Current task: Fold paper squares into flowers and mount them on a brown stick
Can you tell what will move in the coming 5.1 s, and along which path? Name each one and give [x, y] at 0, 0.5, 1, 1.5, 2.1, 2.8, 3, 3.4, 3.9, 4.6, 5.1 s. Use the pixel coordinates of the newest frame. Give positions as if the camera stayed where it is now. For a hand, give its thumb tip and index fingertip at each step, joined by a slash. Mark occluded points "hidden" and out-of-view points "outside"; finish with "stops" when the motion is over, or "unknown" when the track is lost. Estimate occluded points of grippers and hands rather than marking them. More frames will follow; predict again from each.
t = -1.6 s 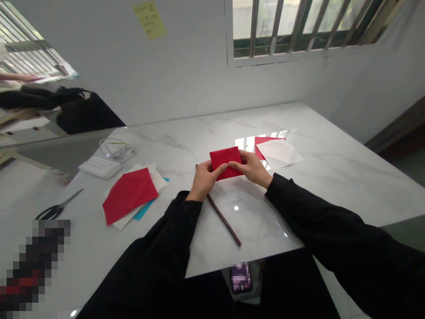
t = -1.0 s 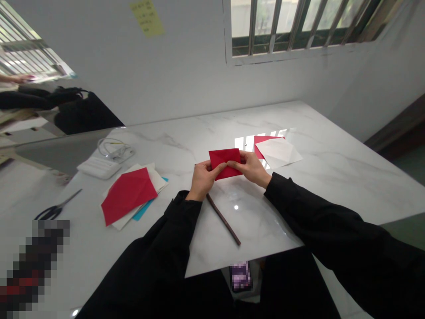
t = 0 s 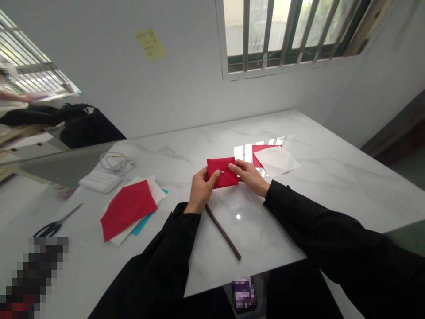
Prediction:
red folded paper square: [222, 172] [236, 167] [235, 164] [233, 173] [236, 186] [235, 186] [234, 184] [229, 182] [224, 177] [217, 142] [214, 148]
brown stick: [216, 222] [212, 217] [194, 227] [207, 217] [223, 220] [224, 225] [223, 225] [220, 227] [216, 236] [222, 198] [219, 201]
small metal pin: [222, 172] [236, 167] hidden hidden hidden hidden hidden hidden [225, 176] [218, 141] [215, 147]
left hand: [222, 170]/[221, 167] [196, 167]/[195, 164] [211, 172]/[212, 167] [220, 174]/[223, 167] [229, 186]/[232, 178] [230, 186]/[233, 179] [230, 186]/[233, 180] [227, 180]/[232, 179] [223, 176]/[226, 173] [214, 170]/[216, 164] [221, 176]/[219, 169]
right hand: [228, 165]/[226, 167] [233, 162]/[234, 163] [234, 164]/[234, 163] [234, 175]/[229, 172] [234, 183]/[235, 181] [233, 183]/[233, 181] [232, 183]/[232, 181] [229, 182]/[225, 179] [226, 177]/[221, 172] [216, 192]/[218, 198] [230, 164]/[236, 151]

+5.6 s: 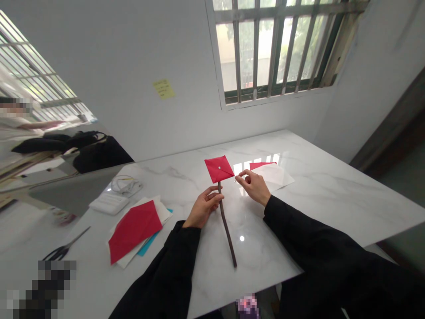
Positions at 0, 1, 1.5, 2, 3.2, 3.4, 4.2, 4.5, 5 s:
red folded paper square: [219, 168] [220, 168] [221, 169] [219, 167] [205, 184] [203, 185] [205, 187] stops
brown stick: [223, 218] [224, 221] [224, 222] [223, 218] [229, 227] [218, 241] [217, 247] stops
small metal pin: [219, 167] [221, 168] [221, 168] [219, 166] [205, 183] [202, 185] [205, 186] stops
left hand: [225, 195]/[223, 188] [226, 197]/[224, 190] [226, 197]/[224, 190] [223, 195]/[221, 188] [203, 184]/[203, 186] [200, 186]/[201, 187] [202, 187]/[203, 188] stops
right hand: [235, 176]/[238, 180] [243, 167]/[240, 173] [244, 166]/[240, 168] [241, 169]/[243, 186] [257, 274]/[258, 272] outside outside outside outside

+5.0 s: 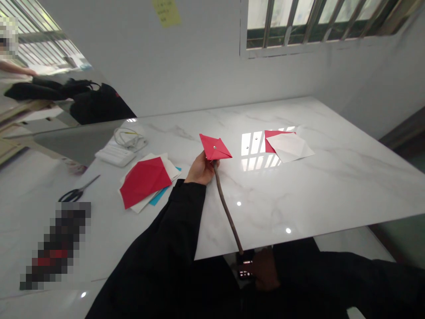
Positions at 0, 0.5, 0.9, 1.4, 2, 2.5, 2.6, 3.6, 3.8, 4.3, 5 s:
red folded paper square: [215, 148] [215, 147] [212, 146] [219, 148] [224, 152] [223, 152] [224, 153] [226, 149] [229, 145] [236, 143] [232, 147]
brown stick: [224, 204] [224, 203] [225, 200] [228, 203] [239, 202] [242, 203] [243, 204] [244, 201] [245, 197] [250, 191] [250, 191]
small metal pin: [214, 147] [215, 146] [212, 145] [218, 147] [224, 151] [224, 152] [224, 152] [227, 148] [231, 144] [237, 142] [232, 148]
left hand: [211, 146]/[211, 149] [212, 146]/[211, 149] [210, 146]/[212, 145] [216, 147]/[218, 147] [221, 149]/[225, 149] [222, 148]/[225, 150] [222, 148]/[226, 150] [222, 147]/[224, 150] [224, 149]/[222, 149] [217, 147]/[215, 141] [232, 153]/[230, 142]

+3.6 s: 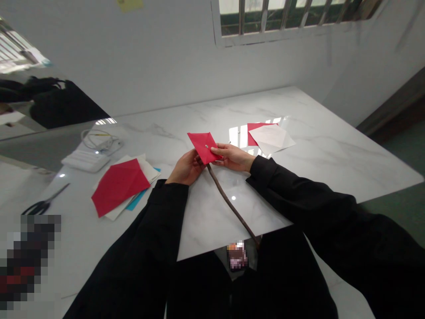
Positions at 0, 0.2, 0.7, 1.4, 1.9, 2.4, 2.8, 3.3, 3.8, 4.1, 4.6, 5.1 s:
red folded paper square: [205, 147] [208, 143] [217, 140] [211, 145] [209, 148] [209, 148] [209, 148] [209, 148] [210, 149] [214, 143] [237, 125] [221, 131]
brown stick: [226, 199] [228, 195] [233, 189] stops
small metal pin: [207, 146] [209, 142] [217, 139] [212, 145] [209, 150] [208, 150] [208, 150] [209, 151] [210, 152] [209, 153] [219, 144] hidden
left hand: [202, 146]/[204, 148] [204, 147]/[202, 147] [195, 146]/[193, 140] [211, 151]/[208, 140] [210, 151]/[209, 145] [209, 151]/[207, 148] [209, 151]/[207, 149] [210, 152]/[209, 149] [210, 153]/[209, 152] [210, 152]/[210, 151] [218, 144]/[218, 140] [214, 140]/[206, 127]
right hand: [209, 149]/[208, 148] [212, 144]/[213, 144] [219, 142]/[219, 137] [213, 148]/[212, 141] [211, 151]/[209, 146] [210, 151]/[209, 144] [211, 151]/[208, 144] [211, 150]/[208, 144] [213, 151]/[209, 145] [220, 144]/[217, 140] [242, 127]/[242, 121] [225, 131]/[227, 125]

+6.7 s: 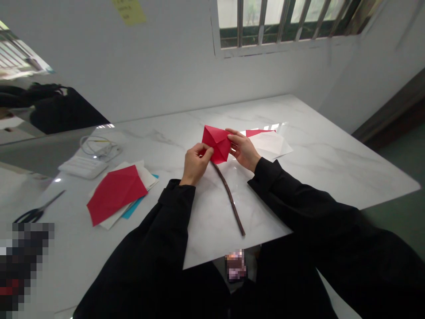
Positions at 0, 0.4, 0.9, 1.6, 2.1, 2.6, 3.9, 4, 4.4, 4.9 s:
red folded paper square: [216, 144] [212, 142] [209, 147] [206, 146] [200, 146] [201, 147] [203, 147] [202, 148] [202, 147] [206, 145]
left hand: [212, 149]/[210, 154] [210, 150]/[202, 133] [197, 145]/[201, 141] [192, 135]/[192, 157] [184, 135]/[186, 155] [185, 134]/[184, 154] [182, 134]/[188, 149] [181, 134]/[187, 150] [183, 134]/[184, 154] [202, 142]/[199, 142]
right hand: [228, 136]/[226, 130] [226, 137]/[226, 130] [208, 153]/[224, 119] [222, 141]/[221, 143] [222, 144]/[228, 142] [223, 149]/[214, 135] [219, 145]/[214, 140] [218, 145]/[214, 142] [217, 143]/[215, 140] [221, 141]/[218, 139]

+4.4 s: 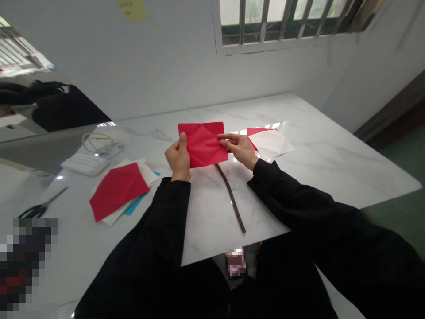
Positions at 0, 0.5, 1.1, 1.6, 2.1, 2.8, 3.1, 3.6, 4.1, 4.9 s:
red folded paper square: [203, 144] [207, 142] [204, 141] [204, 141] [139, 131] [120, 188] [108, 192] stops
left hand: [185, 132]/[185, 152] [203, 140]/[201, 139] [192, 134]/[194, 139] [195, 135]/[195, 142] [129, 137]/[129, 125] [144, 195]/[138, 182] [154, 144]/[146, 133] [190, 151]/[194, 151] [192, 151]/[196, 152] [199, 152]/[204, 154]
right hand: [218, 141]/[216, 138] [222, 139]/[220, 137] [220, 143]/[217, 137] [222, 143]/[219, 135] [225, 137]/[222, 134] [222, 143]/[219, 141] [221, 144]/[219, 146] [229, 140]/[227, 139] [264, 155]/[263, 144] [270, 130]/[271, 125]

